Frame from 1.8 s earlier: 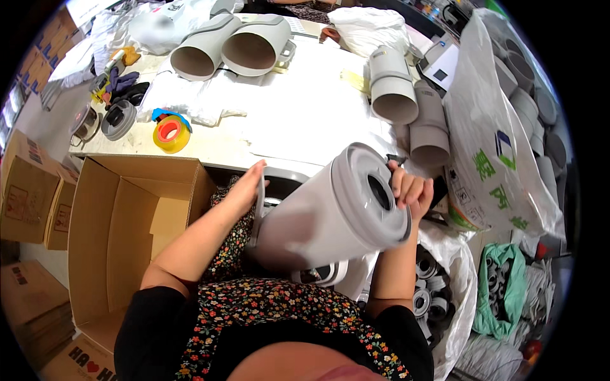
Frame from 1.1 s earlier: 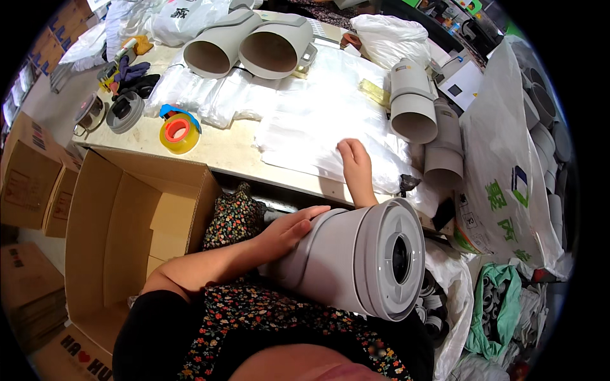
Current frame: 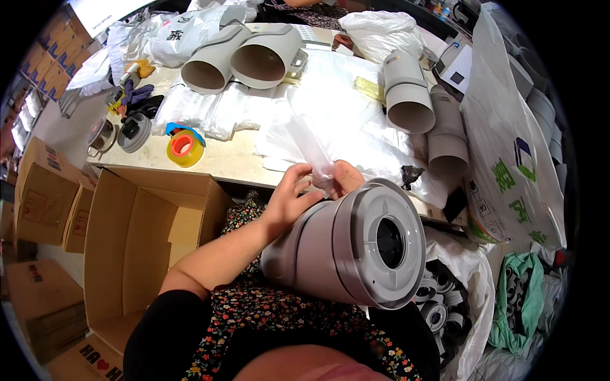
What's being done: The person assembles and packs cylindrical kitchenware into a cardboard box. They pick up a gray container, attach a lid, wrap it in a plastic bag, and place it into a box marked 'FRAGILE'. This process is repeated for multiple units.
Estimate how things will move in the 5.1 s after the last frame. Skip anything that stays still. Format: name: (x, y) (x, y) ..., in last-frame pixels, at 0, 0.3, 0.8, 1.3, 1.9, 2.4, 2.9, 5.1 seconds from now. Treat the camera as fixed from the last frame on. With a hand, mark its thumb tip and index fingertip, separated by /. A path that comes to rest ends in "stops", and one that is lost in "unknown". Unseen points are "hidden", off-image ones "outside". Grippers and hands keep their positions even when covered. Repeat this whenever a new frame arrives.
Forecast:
gray thermos shell with handles: (335, 246) (339, 246) (336, 220) (248, 201) (209, 259) hidden hidden hidden
clear plastic bag: (310, 148) (336, 148) (324, 182) (255, 203) (207, 262) hidden hidden hidden
gray thermos shell with handles: (406, 90) (406, 90) (406, 90) (406, 90) (406, 90) (416, 96) (365, 220) (267, 193)
left hand: (315, 190)/(310, 172) (310, 145)/(313, 145) (260, 246)/(265, 239) (231, 202)/(219, 182) (205, 235)/(203, 233) (215, 231)/(216, 224) (237, 194)/(240, 170) (225, 190)/(231, 195)
right hand: (339, 165)/(328, 174) (383, 168)/(370, 170) (349, 283)/(351, 268) (283, 270)/(269, 257) (311, 256)/(305, 249) (445, 119)/(433, 119) (432, 229)/(425, 222) unknown

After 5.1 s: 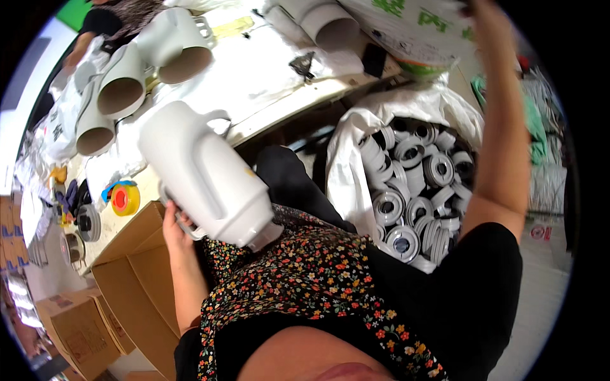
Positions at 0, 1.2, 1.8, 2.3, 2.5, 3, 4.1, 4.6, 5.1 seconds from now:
gray thermos shell with handles: (205, 176) (271, 164) (278, 178) (272, 179) (274, 178) (257, 179) (248, 177) (280, 177) (264, 173)
gray round base lid: hidden (403, 184) (328, 123) (322, 122) (323, 122) (269, 100) (290, 125) (326, 127) (285, 121)
clear plastic bag: hidden hidden hidden hidden hidden hidden (206, 107) (209, 105) (274, 122)
left hand: (169, 202)/(177, 202) (230, 208)/(220, 186) (249, 199)/(243, 176) (239, 181)/(238, 182) (253, 195)/(245, 191) (307, 238)/(297, 205) (211, 180)/(237, 149) (238, 135)/(235, 130) (215, 159)/(210, 155)

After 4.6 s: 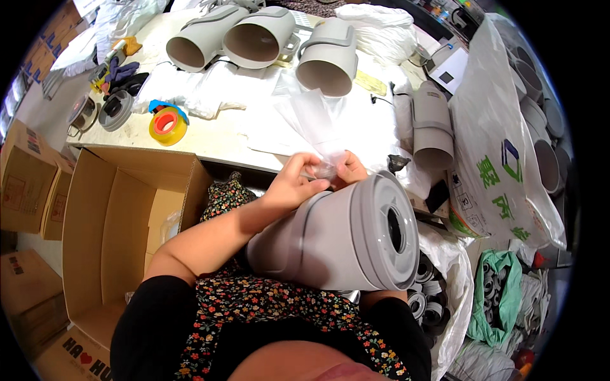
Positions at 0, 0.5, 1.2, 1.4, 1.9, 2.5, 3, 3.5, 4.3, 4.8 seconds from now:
gray thermos shell with handles: (326, 238) (326, 229) (289, 177) (211, 197) (146, 269) (137, 291) (142, 291) (142, 286) hidden hidden
gray round base lid: (389, 231) (374, 206) (319, 120) (261, 120) (139, 238) hidden hidden hidden hidden hidden
clear plastic bag: (315, 129) (366, 199) (293, 168) (224, 194) (142, 269) (137, 287) (142, 286) (143, 281) hidden hidden
gray thermos shell with handles: (328, 57) (328, 57) (328, 57) (328, 57) (328, 57) (328, 57) (328, 57) (328, 57) (365, 94) (295, 210)
left hand: (323, 178)/(320, 170) (297, 182)/(298, 176) (288, 224)/(286, 195) (176, 176)/(176, 167) (119, 251)/(116, 249) (153, 278)/(152, 278) (157, 281)/(157, 280) (163, 279)/(159, 270) (197, 185)/(201, 165) (254, 202)/(253, 196)
right hand: (343, 162)/(337, 167) (408, 273)/(399, 281) (260, 271)/(255, 269) (266, 267)/(251, 254) (281, 238)/(276, 233) (338, 247)/(336, 246) (347, 249)/(346, 247) (349, 229)/(348, 221) (423, 134)/(413, 128) (543, 165)/(547, 158)

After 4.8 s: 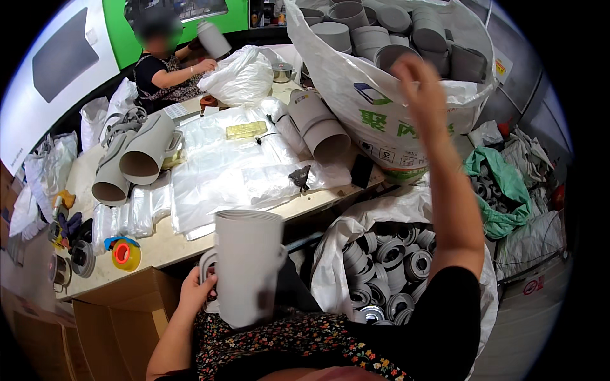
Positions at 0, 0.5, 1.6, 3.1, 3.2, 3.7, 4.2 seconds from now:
gray thermos shell with handles: (248, 265) (171, 259) (227, 250) (261, 278) (276, 272) (262, 268) (258, 275)
gray round base lid: hidden hidden (413, 348) (306, 224) (321, 223) (279, 205) (296, 225)
gray cup-shaped cap: (396, 59) (376, 161) hidden (226, 326) (233, 326) (241, 330) (229, 323)
left hand: (215, 277)/(214, 273) (145, 284)/(154, 276) (203, 278)/(196, 257) (250, 293)/(245, 278) (255, 295)/(248, 279) (231, 276)/(231, 270) (196, 269)/(194, 263)
right hand: (397, 70)/(399, 61) (395, 165)/(393, 152) (416, 338)/(421, 344) (323, 244)/(314, 214) (346, 206)/(327, 180) (297, 211)/(284, 194) (338, 224)/(321, 232)

